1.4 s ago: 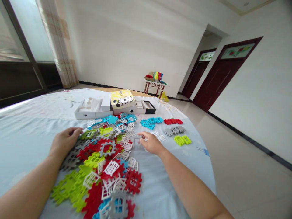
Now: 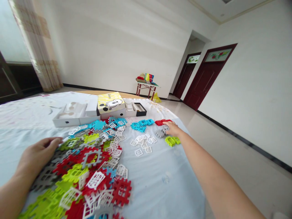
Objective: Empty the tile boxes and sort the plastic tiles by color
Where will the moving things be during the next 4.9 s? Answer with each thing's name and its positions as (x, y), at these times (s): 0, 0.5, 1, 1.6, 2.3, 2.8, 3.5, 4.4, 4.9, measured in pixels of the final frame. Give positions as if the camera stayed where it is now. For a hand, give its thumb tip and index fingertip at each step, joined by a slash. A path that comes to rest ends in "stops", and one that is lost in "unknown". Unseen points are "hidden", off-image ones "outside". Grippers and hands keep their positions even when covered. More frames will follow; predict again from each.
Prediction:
gray open-frame tile: (92, 158) (92, 158) (91, 159) (96, 157) (159, 131) (159, 132) hidden hidden hidden
white window tile: hidden hidden hidden hidden hidden hidden (115, 148) (115, 149) (144, 137)
right hand: (167, 132)/(163, 124) (151, 133)/(145, 130) (96, 172)/(93, 155) (92, 175)/(94, 152) (162, 135)/(157, 127) (158, 135)/(155, 132) (115, 158)/(111, 154) (118, 149)/(116, 148) (145, 131)/(144, 132)

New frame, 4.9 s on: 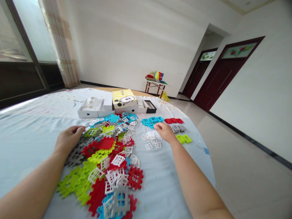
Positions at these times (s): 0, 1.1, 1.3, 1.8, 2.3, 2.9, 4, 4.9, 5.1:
white window tile: hidden (123, 127) (125, 127) (152, 126) hidden hidden hidden hidden hidden
white window tile: hidden hidden hidden (132, 133) (132, 133) (133, 130) (157, 134) hidden hidden
white window tile: hidden hidden hidden hidden hidden hidden (122, 124) (152, 123) hidden
left hand: (84, 128)/(85, 129) (84, 128)/(86, 129) (84, 128)/(85, 130) (84, 128)/(86, 129) (84, 128)/(85, 129) (84, 129)/(85, 130) (127, 123)/(126, 124) (152, 121)/(147, 121) (147, 118)/(144, 117)
right hand: (155, 127)/(154, 128) (128, 130)/(124, 128) (130, 127)/(126, 127) (153, 127)/(150, 125) (141, 135)/(137, 133) (141, 133)/(137, 133) (161, 135)/(163, 137) (164, 133)/(166, 135) (165, 133)/(166, 135)

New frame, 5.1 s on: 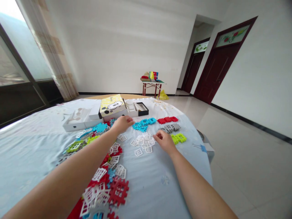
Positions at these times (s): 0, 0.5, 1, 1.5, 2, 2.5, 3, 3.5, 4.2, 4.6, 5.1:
white window tile: (122, 137) (122, 137) (139, 127) hidden hidden hidden hidden hidden hidden hidden hidden
gray window-grid tile: hidden hidden hidden hidden hidden hidden (101, 139) (102, 137) (104, 136) (126, 141) (149, 131)
gray window-grid tile: hidden hidden hidden hidden hidden hidden hidden hidden (99, 127) (114, 132) (97, 131)
left hand: (134, 123)/(132, 122) (122, 137)/(120, 133) (137, 126)/(134, 128) (125, 141)/(125, 136) (127, 132)/(122, 133) (122, 121)/(121, 122) (105, 142)/(105, 134) unknown
right hand: (154, 136)/(156, 138) (154, 137)/(156, 139) (154, 136)/(156, 138) (155, 136)/(157, 138) (154, 136)/(157, 139) (154, 137)/(156, 139) (153, 138)/(155, 141) (153, 138)/(155, 140) (151, 139)/(153, 142) (136, 146)/(137, 139) (149, 133)/(150, 134)

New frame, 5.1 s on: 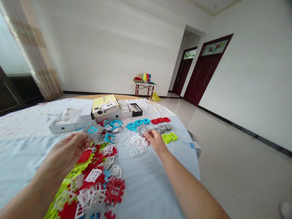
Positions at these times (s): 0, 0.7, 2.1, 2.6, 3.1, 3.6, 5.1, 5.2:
gray window-grid tile: (144, 131) (163, 126) hidden hidden hidden hidden hidden hidden
gray window-grid tile: (93, 131) (94, 130) (169, 123) (167, 125) hidden hidden hidden hidden
white window tile: hidden hidden hidden hidden (110, 161) (109, 162) (113, 150) (112, 150)
left hand: (91, 134)/(87, 136) (91, 135)/(88, 134) (89, 135)/(88, 132) (85, 134)/(85, 132) (64, 134)/(66, 135) unknown
right hand: (145, 133)/(145, 134) (166, 123)/(165, 124) (172, 127)/(168, 120) (172, 127)/(166, 121) (137, 139)/(133, 136) (110, 168)/(109, 162) (111, 154)/(113, 146) (110, 153)/(113, 145)

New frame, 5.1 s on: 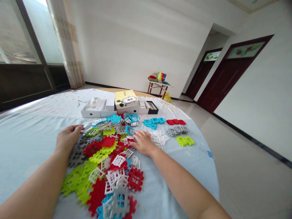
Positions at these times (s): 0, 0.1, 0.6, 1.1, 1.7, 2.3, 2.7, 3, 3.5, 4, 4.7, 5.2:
white window tile: (131, 141) (131, 140) (158, 131) hidden hidden hidden hidden hidden hidden hidden hidden hidden
blue interlocking tile: (130, 130) (130, 130) (130, 130) (129, 130) (150, 119) (147, 122) hidden hidden hidden hidden hidden hidden
white window tile: hidden hidden hidden hidden (134, 124) (134, 124) (134, 124) (128, 121) (127, 131) (129, 132) (136, 134) (146, 133)
blue window-grid tile: hidden hidden hidden hidden hidden hidden hidden (131, 120) (128, 124) (135, 135) (130, 140) (134, 146)
right hand: (130, 144)/(132, 137) (131, 143)/(132, 136) (153, 130)/(154, 133) (127, 136)/(126, 130) (150, 117)/(148, 116) (146, 116)/(144, 116) (137, 117)/(136, 114) (128, 116)/(132, 115) (123, 124)/(127, 121) (137, 126)/(135, 124) (137, 138)/(134, 133) (147, 132)/(143, 130)

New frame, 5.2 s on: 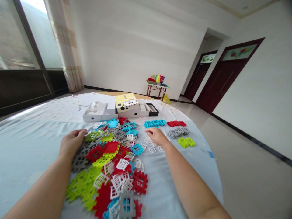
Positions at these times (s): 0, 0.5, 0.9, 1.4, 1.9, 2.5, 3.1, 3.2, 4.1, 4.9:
blue window-grid tile: (137, 149) (137, 148) (146, 138) (150, 141) (143, 142) (150, 128) (155, 123) (155, 123) hidden hidden
blue interlocking tile: (133, 133) (133, 133) (133, 133) (133, 133) (133, 133) (133, 133) (133, 133) (133, 133) (133, 131) (146, 124)
right hand: (149, 134)/(144, 132) (138, 153)/(133, 143) (144, 138)/(144, 138) (149, 138)/(149, 141) (141, 148)/(139, 139) (150, 134)/(147, 124) (158, 124)/(153, 118) (157, 124)/(152, 118) (134, 137)/(134, 129) (143, 125)/(143, 121)

